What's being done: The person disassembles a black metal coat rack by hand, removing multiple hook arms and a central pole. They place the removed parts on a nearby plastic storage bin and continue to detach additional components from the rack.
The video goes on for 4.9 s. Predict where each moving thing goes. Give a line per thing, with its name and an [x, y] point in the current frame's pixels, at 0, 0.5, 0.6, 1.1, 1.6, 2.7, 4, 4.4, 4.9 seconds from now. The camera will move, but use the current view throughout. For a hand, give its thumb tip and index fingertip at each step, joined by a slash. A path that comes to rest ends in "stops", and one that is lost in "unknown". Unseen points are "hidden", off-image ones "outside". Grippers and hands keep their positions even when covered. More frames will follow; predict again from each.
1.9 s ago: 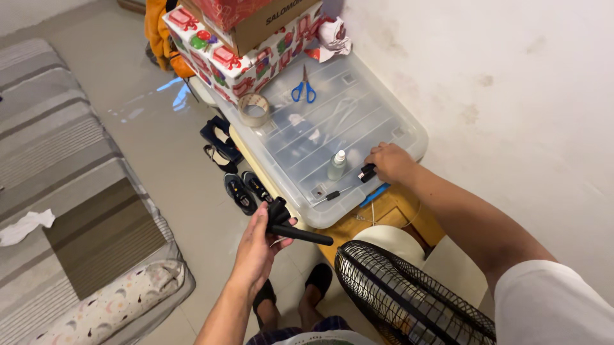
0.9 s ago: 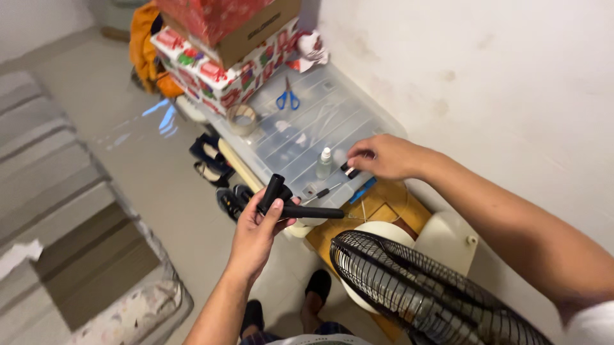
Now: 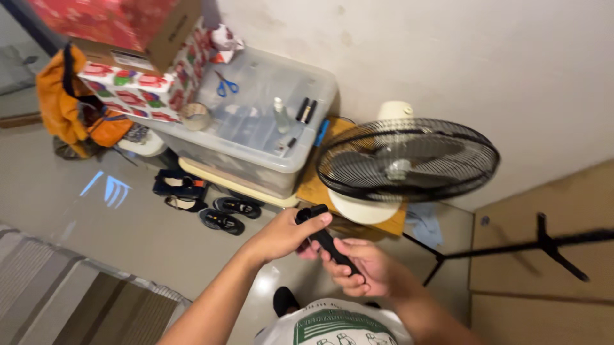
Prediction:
black three-socket hook connector: [311, 217] [368, 268] [371, 280] [383, 324] [374, 329] [354, 318] [374, 325] [354, 300] [358, 323]
black hook arm rod: [340, 256] [388, 292] [394, 305] [404, 337] outside [376, 344] outside [367, 331] outside
left hand: [326, 215]/[320, 240] [392, 267]/[370, 295] [391, 281]/[355, 298] [413, 332]/[392, 308] outside/[386, 297] [381, 320]/[376, 303] outside/[391, 308] [375, 304]/[362, 316] [386, 330]/[358, 329]
right hand: [338, 240]/[329, 257] [386, 299]/[390, 305] [399, 306]/[400, 324] [408, 322]/[404, 342] [385, 326]/outside [377, 330]/outside [385, 324]/outside [362, 337]/[368, 343] [376, 338]/outside

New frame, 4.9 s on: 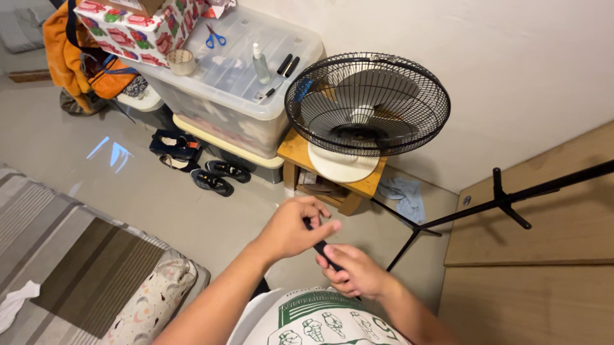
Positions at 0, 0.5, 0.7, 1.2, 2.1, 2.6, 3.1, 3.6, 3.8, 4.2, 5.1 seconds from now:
black hook arm rod: [328, 257] [345, 251] [340, 256] [331, 254] [326, 263] [331, 257] [331, 256] [337, 242] [338, 246] [341, 263] [337, 254]
left hand: [335, 229]/[311, 232] [322, 241]/[329, 213] [333, 244]/[316, 231] [337, 238]/[307, 246] [335, 236]/[316, 219] [333, 225]/[316, 231] [329, 242]/[317, 241] [336, 223]/[311, 224] [332, 239]/[317, 222] [340, 243]/[339, 225] [341, 228]/[329, 218]
right hand: [329, 248]/[326, 266] [345, 240]/[342, 258] [339, 244]/[338, 260] [323, 256]/[326, 263] [325, 253]/[322, 274] [331, 246]/[328, 267] [331, 245]/[324, 261] [331, 244]/[334, 253] [329, 248]/[330, 255] [336, 249]/[334, 265] [339, 241]/[334, 263]

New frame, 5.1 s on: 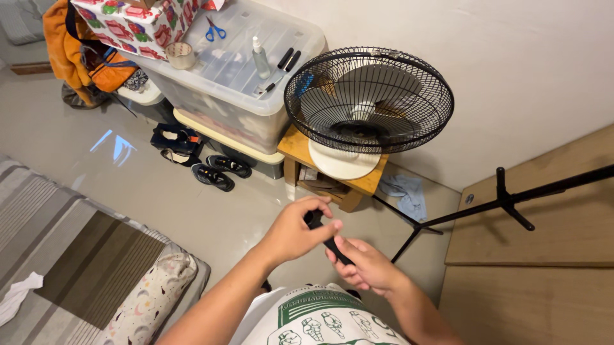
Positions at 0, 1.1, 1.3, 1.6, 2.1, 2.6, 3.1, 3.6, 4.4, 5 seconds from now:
black three-socket hook connector: [314, 219] [270, 187] [253, 157] [236, 99] [244, 69] [248, 65] [248, 70] [247, 70] [241, 69] [208, 62]
black hook arm rod: [338, 251] [362, 167] [361, 122] [364, 40] outside [304, 24] [292, 52] [291, 55] [291, 44] [291, 44]
left hand: [341, 226]/[330, 215] [273, 182]/[278, 177] [256, 152]/[263, 154] [240, 98]/[246, 105] [244, 70]/[251, 77] [246, 66]/[253, 72] [244, 70]/[251, 76] [243, 70]/[250, 76] [241, 72]/[247, 76] [209, 74]/[211, 65]
right hand: [340, 238]/[334, 260] [361, 153]/[349, 152] [362, 109]/[351, 110] [363, 33]/[354, 35] outside [307, 18]/[306, 23] [296, 39]/[300, 43] [294, 41]/[298, 42] [300, 4]/[300, 10] [230, 52]/[220, 45]

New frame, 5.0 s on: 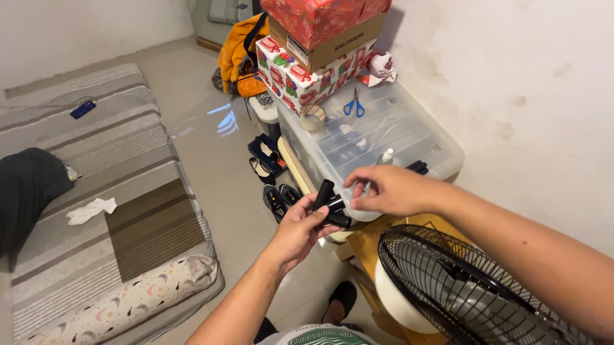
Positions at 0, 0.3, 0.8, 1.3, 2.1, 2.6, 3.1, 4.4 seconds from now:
black three-socket hook connector: [330, 205] [332, 194] [423, 141] [442, 136] [421, 144] stops
left hand: [325, 208]/[330, 195] [327, 198]/[329, 184] [363, 183]/[358, 172] [364, 174]/[357, 169] [361, 173]/[356, 170] [359, 172]/[351, 167] [378, 146]/[371, 139] outside
right hand: [354, 206]/[348, 188] [338, 200]/[334, 185] [427, 144]/[426, 136] [443, 140]/[448, 133] [424, 147]/[427, 139] [436, 138]/[443, 132] [520, 138]/[527, 136] unknown

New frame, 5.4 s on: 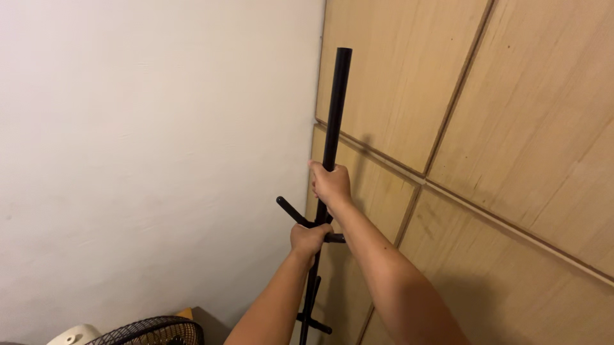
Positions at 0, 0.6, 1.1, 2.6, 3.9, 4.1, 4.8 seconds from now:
black pole tube section: [334, 129] [333, 127] [334, 127] [324, 132] stops
black metal coat rack: [308, 309] [311, 306] [317, 308] [314, 314] stops
left hand: [331, 227]/[327, 232] [328, 230]/[324, 233] [331, 231]/[328, 233] [306, 229]/[310, 219] [302, 228]/[311, 237] [305, 228]/[310, 242] [300, 223]/[310, 226]
right hand: [311, 160]/[317, 176] [303, 185]/[319, 196] [307, 193]/[322, 202] [299, 189]/[309, 192] [301, 195]/[308, 208] [298, 198]/[312, 207] [300, 190]/[309, 199]

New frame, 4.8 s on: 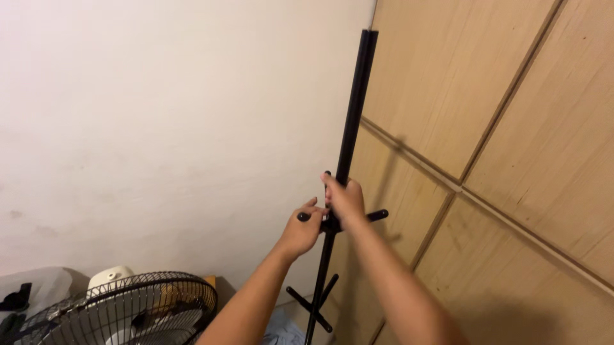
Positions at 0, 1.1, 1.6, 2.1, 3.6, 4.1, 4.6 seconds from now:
left hand: [318, 210]/[328, 215] [320, 214]/[326, 217] [295, 175]/[289, 174] [311, 203]/[309, 207] [310, 206]/[309, 198] stops

